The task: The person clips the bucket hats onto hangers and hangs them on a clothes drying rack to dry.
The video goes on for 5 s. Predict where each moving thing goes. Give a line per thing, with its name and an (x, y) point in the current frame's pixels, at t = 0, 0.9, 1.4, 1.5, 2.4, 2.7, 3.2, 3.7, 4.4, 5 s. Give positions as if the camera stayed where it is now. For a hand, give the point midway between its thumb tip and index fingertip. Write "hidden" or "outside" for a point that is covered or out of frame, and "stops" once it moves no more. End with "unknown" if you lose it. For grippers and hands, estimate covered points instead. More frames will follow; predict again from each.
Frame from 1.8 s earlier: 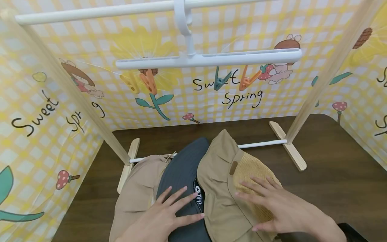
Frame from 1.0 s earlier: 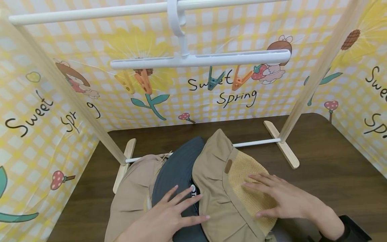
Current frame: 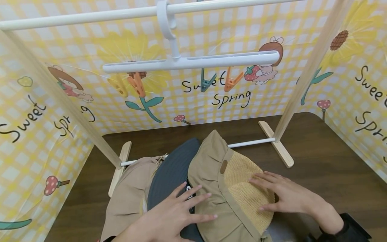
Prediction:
tan bucket hat with woven straw crown: (229, 187) (229, 187) (229, 187) (230, 187) (232, 186) (232, 186) (233, 183) (237, 174) (241, 159) (242, 150)
left hand: (202, 229) (205, 228) (205, 227) (205, 227) (211, 219) (216, 207) (221, 181) (218, 166) (221, 131) (220, 111)
right hand: (246, 192) (248, 187) (253, 174) (253, 173) (254, 174) (253, 167) (246, 153) (234, 136) (231, 121) (232, 115)

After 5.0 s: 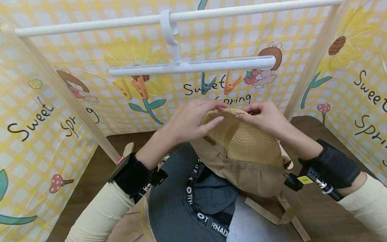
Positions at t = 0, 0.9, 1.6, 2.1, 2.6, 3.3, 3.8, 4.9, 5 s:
tan bucket hat with woven straw crown: (241, 151) (237, 147) (234, 145) (231, 145) (229, 144) (230, 145) (230, 145) (232, 142) (233, 142)
left hand: (219, 113) (216, 100) (216, 98) (213, 98) (209, 100) (211, 99) (213, 98) (217, 91) (217, 89)
right hand: (231, 117) (226, 112) (225, 110) (222, 110) (220, 111) (221, 110) (221, 110) (223, 107) (223, 106)

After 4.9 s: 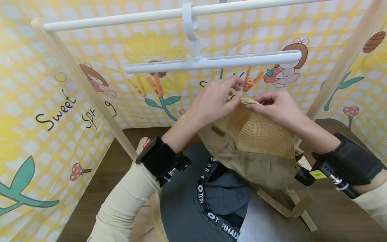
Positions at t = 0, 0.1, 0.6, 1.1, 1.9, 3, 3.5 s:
left hand: (236, 90) (236, 88) (235, 79) (239, 76) (236, 76) (226, 58) (222, 61)

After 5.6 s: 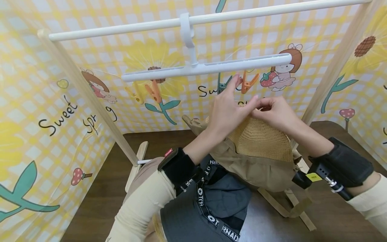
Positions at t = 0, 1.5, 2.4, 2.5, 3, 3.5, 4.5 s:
white hanger with colored clips: (195, 69) (194, 69) (192, 69) (194, 69) (202, 68) stops
left hand: (241, 84) (234, 72) (229, 70) (230, 69) (243, 74) (243, 77) (242, 98)

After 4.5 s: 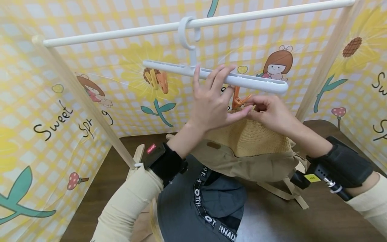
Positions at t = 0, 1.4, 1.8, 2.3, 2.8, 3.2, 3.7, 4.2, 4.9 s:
tan bucket hat with woven straw crown: (247, 147) (251, 148) (256, 149) (258, 155) (257, 157) (254, 163) (256, 163) (256, 162) (253, 161)
left hand: (235, 98) (240, 99) (242, 99) (242, 98) (240, 97) stops
right hand: (235, 111) (236, 115) (242, 112) (244, 110) (243, 114) (246, 118) (248, 116) (247, 116) (246, 112)

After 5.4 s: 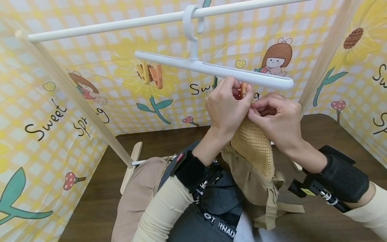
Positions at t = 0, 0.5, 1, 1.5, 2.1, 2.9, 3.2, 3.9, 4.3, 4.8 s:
tan bucket hat with woven straw crown: (252, 160) (252, 165) (236, 164) (228, 161) stops
white hanger with colored clips: (194, 65) (194, 64) (192, 64) (188, 61) stops
dark gray bucket hat with lettered band: (203, 200) (203, 200) (203, 200) (203, 200) (203, 200) (203, 200) (203, 200) (196, 203) stops
left hand: (237, 89) (242, 94) (238, 98) (225, 106) (179, 131) (177, 178) (191, 194) (215, 188) (210, 185) (201, 186)
right hand: (244, 109) (243, 113) (240, 120) (242, 129) (239, 116) (255, 103) (243, 122) (216, 176) (203, 203) (212, 200)

